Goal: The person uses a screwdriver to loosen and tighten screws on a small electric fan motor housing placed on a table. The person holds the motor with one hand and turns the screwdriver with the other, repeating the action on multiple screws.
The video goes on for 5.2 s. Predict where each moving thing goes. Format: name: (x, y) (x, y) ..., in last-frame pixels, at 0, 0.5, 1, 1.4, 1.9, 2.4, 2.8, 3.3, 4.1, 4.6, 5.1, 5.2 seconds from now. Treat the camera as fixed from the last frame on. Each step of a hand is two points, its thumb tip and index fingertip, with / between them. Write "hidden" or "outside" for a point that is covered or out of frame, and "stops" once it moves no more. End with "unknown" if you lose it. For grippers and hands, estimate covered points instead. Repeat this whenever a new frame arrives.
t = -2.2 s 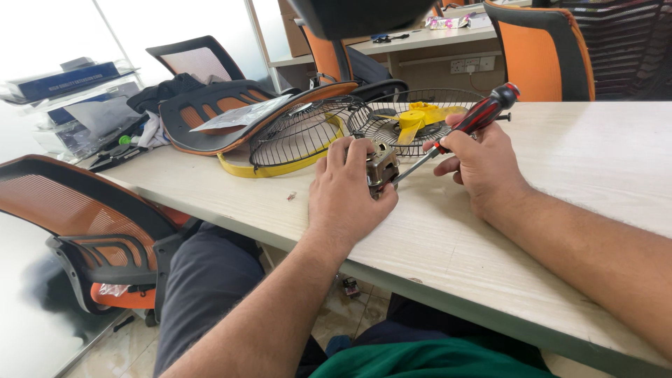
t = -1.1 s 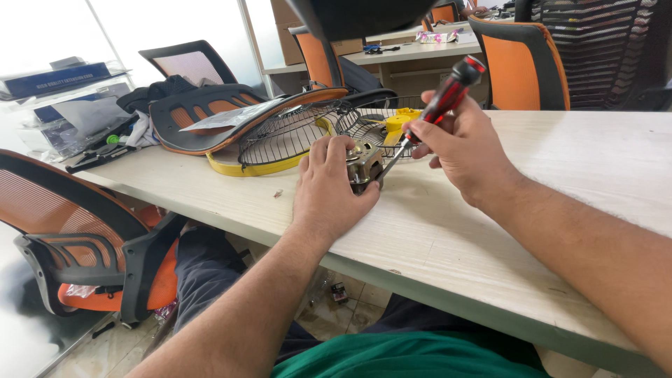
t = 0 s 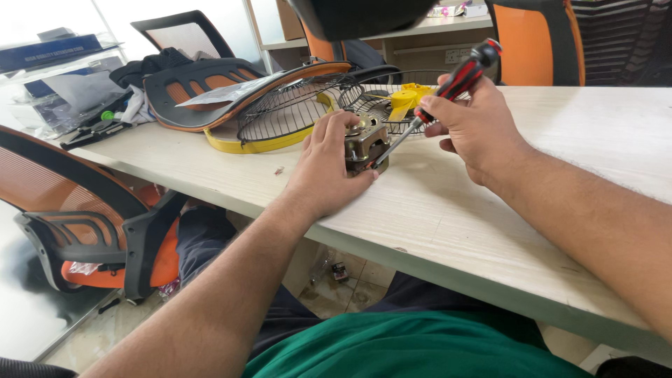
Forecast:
red and black screwdriver: (433, 106) (430, 102) (428, 101) (433, 103) (438, 105) (447, 105) (442, 111) (440, 111) (461, 89) (457, 93) (450, 101) (452, 99)
left hand: (374, 176)/(355, 118) (373, 170)/(351, 118) (377, 170)/(353, 118) (376, 174)/(354, 118) (378, 173)/(355, 118) (378, 173)/(353, 117) (378, 173)/(353, 119) (377, 174)/(353, 119) (378, 173)/(352, 118) (377, 174)/(353, 120) (378, 174)/(351, 114) (380, 173)/(347, 104)
right hand: (426, 101)/(443, 87) (430, 100)/(441, 77) (432, 96)/(438, 73) (439, 100)/(442, 79) (444, 92)/(446, 85) (456, 94)/(457, 81) (442, 90)/(459, 87) (438, 99)/(460, 85) (463, 69)/(492, 56) (459, 73)/(489, 59) (449, 83)/(477, 73) (448, 84)/(473, 73)

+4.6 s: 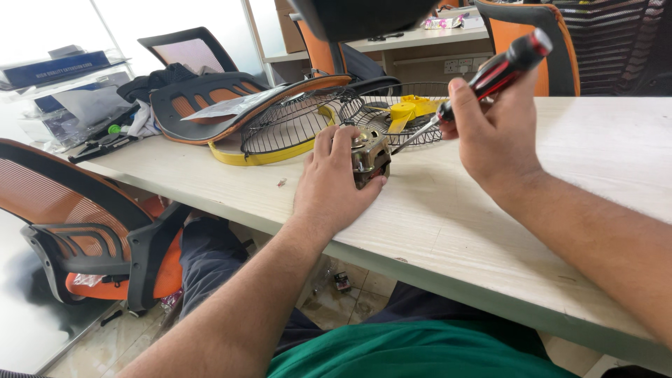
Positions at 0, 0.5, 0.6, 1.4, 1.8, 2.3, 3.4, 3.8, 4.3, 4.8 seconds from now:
red and black screwdriver: (456, 105) (449, 112) (451, 111) (451, 103) (449, 105) (445, 110) (449, 99) (464, 98) (443, 119) (441, 118)
left hand: (379, 184)/(354, 131) (379, 184)/(352, 125) (381, 183)/(348, 116) (382, 175)/(341, 119) (382, 176)/(338, 113) (380, 176)/(352, 131) stops
right hand: (457, 85)/(486, 71) (447, 95)/(475, 85) (446, 96)/(471, 85) (452, 87)/(476, 73) (451, 88)/(473, 76) (445, 89)/(467, 78) (451, 90)/(474, 72) (476, 72)/(490, 72) (449, 90)/(462, 88) (448, 116)/(466, 83)

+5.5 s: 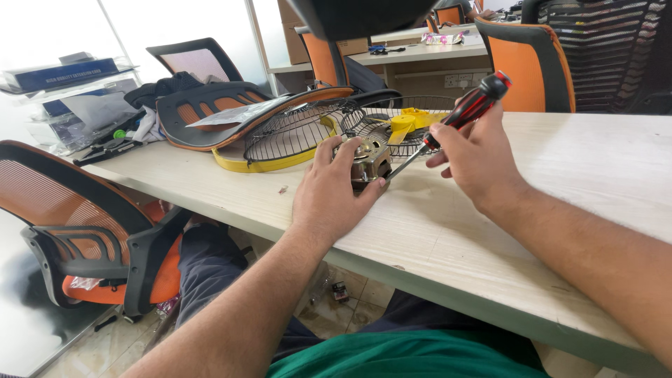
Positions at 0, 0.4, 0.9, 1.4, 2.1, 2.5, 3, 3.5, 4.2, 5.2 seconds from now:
red and black screwdriver: (441, 132) (431, 131) (420, 127) (434, 127) (422, 126) (447, 140) (429, 126) (426, 125) (427, 132) (431, 132)
right hand: (437, 128)/(460, 109) (419, 127)/(451, 93) (414, 126)/(440, 89) (435, 116)/(448, 105) (420, 125)/(433, 110) (440, 130)/(451, 136) (425, 127)/(431, 114) (422, 128)/(428, 122) (422, 127)/(432, 123) (425, 130)/(434, 127)

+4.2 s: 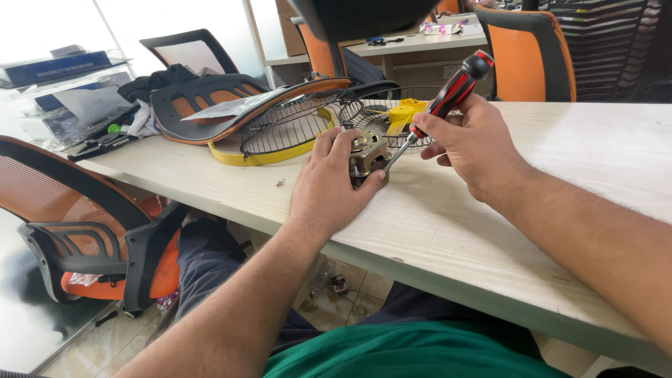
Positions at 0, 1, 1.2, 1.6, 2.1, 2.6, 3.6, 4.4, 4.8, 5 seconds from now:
red and black screwdriver: (426, 123) (430, 123) (423, 122) (435, 130) (436, 134) (432, 123) (434, 126) (442, 133) (435, 125) (441, 133)
right hand: (420, 118)/(431, 114) (423, 121)/(433, 118) (418, 123)/(429, 113) (428, 123)/(440, 119) (428, 125)/(443, 127) (431, 114)/(444, 93) (427, 117)/(450, 100) (435, 125)/(454, 117) (427, 117)/(448, 104) (439, 125)/(451, 116)

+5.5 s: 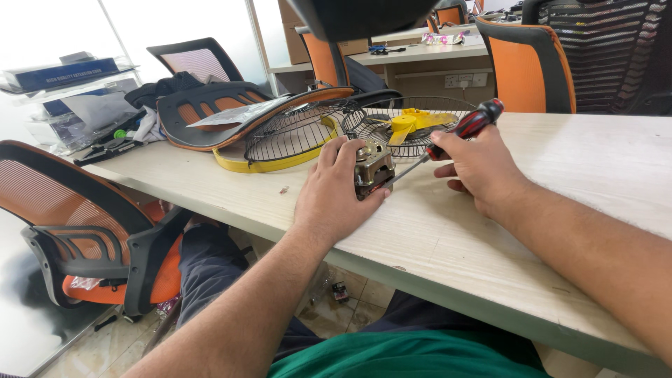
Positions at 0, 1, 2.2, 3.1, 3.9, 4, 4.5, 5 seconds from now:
red and black screwdriver: (442, 146) (426, 127) (434, 130) (444, 135) (447, 148) (445, 141) (445, 143) (420, 139)
left hand: (385, 196)/(358, 142) (385, 195)/(360, 140) (386, 196)/(360, 142) (388, 194)/(361, 142) (387, 195)/(361, 144) (387, 194)/(361, 144) (387, 195)/(361, 142) (394, 186)/(363, 140)
right hand: (435, 136)/(455, 134) (425, 127)/(442, 104) (435, 121)/(445, 103) (443, 122)/(458, 112) (445, 131)/(447, 140) (449, 130)/(452, 129) (440, 128)/(447, 138) (416, 130)/(435, 121)

